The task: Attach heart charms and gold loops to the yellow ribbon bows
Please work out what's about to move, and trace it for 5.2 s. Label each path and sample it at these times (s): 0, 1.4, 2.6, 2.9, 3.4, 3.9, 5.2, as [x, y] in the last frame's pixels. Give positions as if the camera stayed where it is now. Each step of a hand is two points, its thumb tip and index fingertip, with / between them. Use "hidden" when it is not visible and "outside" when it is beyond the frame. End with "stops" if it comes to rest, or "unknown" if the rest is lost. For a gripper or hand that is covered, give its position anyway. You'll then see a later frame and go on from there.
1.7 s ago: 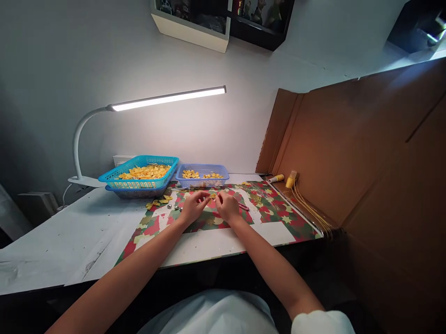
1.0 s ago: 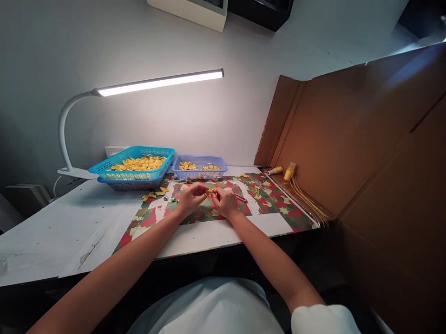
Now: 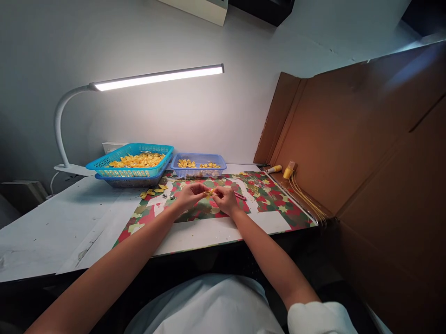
yellow ribbon bow with heart charm and gold loop: [210, 193] [208, 189] [213, 188] [213, 190] [213, 190] [187, 160] [187, 160]
thin gold cord: hidden hidden hidden hidden hidden [227, 200] [219, 185]
left hand: [211, 193]/[208, 192] [206, 183]/[203, 187] [212, 191]/[213, 192] [212, 190]/[213, 192] [212, 188]/[212, 193] [190, 157]/[187, 158] [214, 181]/[212, 188]
right hand: [214, 195]/[215, 200] [216, 183]/[218, 185] [215, 188]/[216, 185] [216, 189]/[216, 188] [218, 185]/[217, 187] [232, 196]/[234, 192] [223, 183]/[223, 192]

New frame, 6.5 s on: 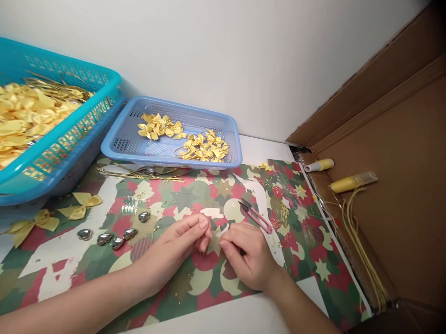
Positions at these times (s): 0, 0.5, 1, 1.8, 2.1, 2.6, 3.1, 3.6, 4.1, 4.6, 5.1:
thin gold cord: [215, 234] [213, 257] [187, 266] [183, 246] [179, 250] [182, 250] [191, 243] [184, 237] [177, 243] [180, 239] [181, 224]
left hand: [211, 220]/[205, 246] [218, 265]/[216, 271] [186, 287]/[190, 259] [182, 234]/[191, 215] [186, 239]/[195, 219] [185, 235]/[195, 216] [184, 233]/[193, 217] [173, 222]/[180, 203] [183, 237]/[188, 224] [181, 226]/[186, 211] [178, 217]/[181, 201]
right hand: [224, 240]/[224, 257] [215, 252]/[218, 263] [184, 274]/[190, 255] [185, 267]/[188, 262] [184, 265]/[186, 262] [187, 269]/[178, 271] [196, 261]/[199, 261] [195, 259]/[199, 266] [174, 261]/[168, 268] [184, 259]/[178, 276] [177, 238]/[180, 223]

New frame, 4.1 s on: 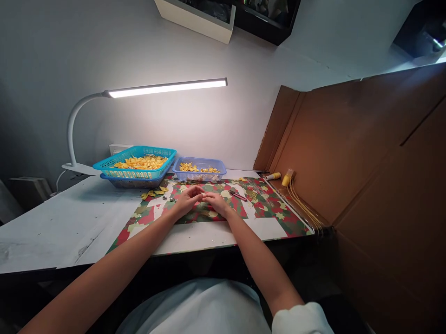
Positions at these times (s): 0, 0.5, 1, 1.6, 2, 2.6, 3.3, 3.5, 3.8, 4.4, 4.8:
left hand: [204, 193]/[205, 192] [203, 192]/[204, 190] [200, 192]/[201, 188] [198, 190]/[197, 188] [199, 191]/[199, 189] [204, 197]/[204, 197] [203, 194]/[204, 194] [203, 193]/[203, 194] [202, 192]/[201, 193] [198, 202]/[199, 205] [202, 200]/[201, 203]
right hand: [202, 199]/[199, 203] [205, 199]/[204, 206] [201, 196]/[201, 195] [201, 198]/[201, 197] [201, 198]/[201, 199] [206, 207]/[205, 207] [203, 210]/[203, 208] [204, 209]/[203, 210] [204, 209]/[203, 211] [204, 203]/[205, 206] [203, 202]/[205, 205]

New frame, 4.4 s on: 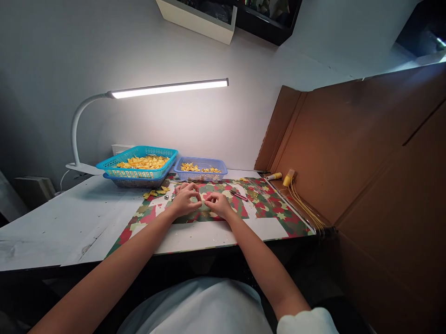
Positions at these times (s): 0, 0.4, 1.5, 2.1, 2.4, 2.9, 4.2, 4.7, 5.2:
left hand: [200, 202]/[200, 204] [203, 200]/[203, 202] [202, 203]/[201, 206] [204, 201]/[204, 203] [205, 202]/[205, 199] [205, 202]/[205, 199] [201, 194]/[202, 190] [209, 198]/[201, 204] [208, 196]/[206, 201]
right hand: [205, 202]/[206, 205] [204, 202]/[206, 205] [206, 202]/[208, 206] [209, 200]/[210, 204] [210, 199]/[206, 202] [207, 202]/[207, 208] [212, 200]/[211, 204] [211, 199]/[211, 203] [232, 194]/[234, 193]

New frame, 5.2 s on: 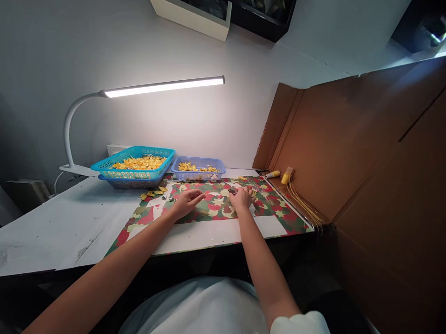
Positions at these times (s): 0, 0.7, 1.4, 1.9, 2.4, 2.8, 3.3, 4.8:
pink thread snips: [233, 192] [233, 194] [213, 191] [209, 195] [208, 195] [208, 194] [209, 195] [233, 198]
left hand: [206, 195]/[204, 201] [206, 195]/[203, 200] [201, 191]/[203, 193] [203, 191]/[203, 196] [203, 191]/[204, 196] [203, 192]/[204, 196] [203, 192]/[204, 196] [203, 190]/[210, 190]
right hand: [231, 193]/[232, 192] [232, 191]/[235, 189] [212, 190]/[214, 196] [206, 193]/[214, 204] [206, 193]/[215, 203] [206, 193]/[215, 203] [206, 193]/[215, 203] [212, 193]/[209, 197]

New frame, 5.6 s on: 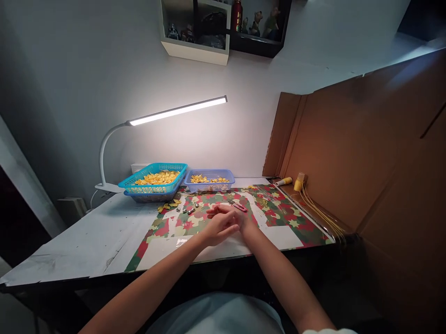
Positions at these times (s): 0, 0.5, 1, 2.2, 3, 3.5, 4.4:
thin gold cord: hidden hidden [227, 197] [218, 203] [216, 205] [216, 205] [219, 201]
yellow ribbon bow: [174, 203] [174, 203] hidden [215, 204] [213, 206] [213, 206] [216, 204]
left hand: [241, 227]/[235, 229] [246, 244]/[237, 244] [190, 200]/[189, 194] [209, 198]/[212, 198] [212, 209]/[213, 200] stops

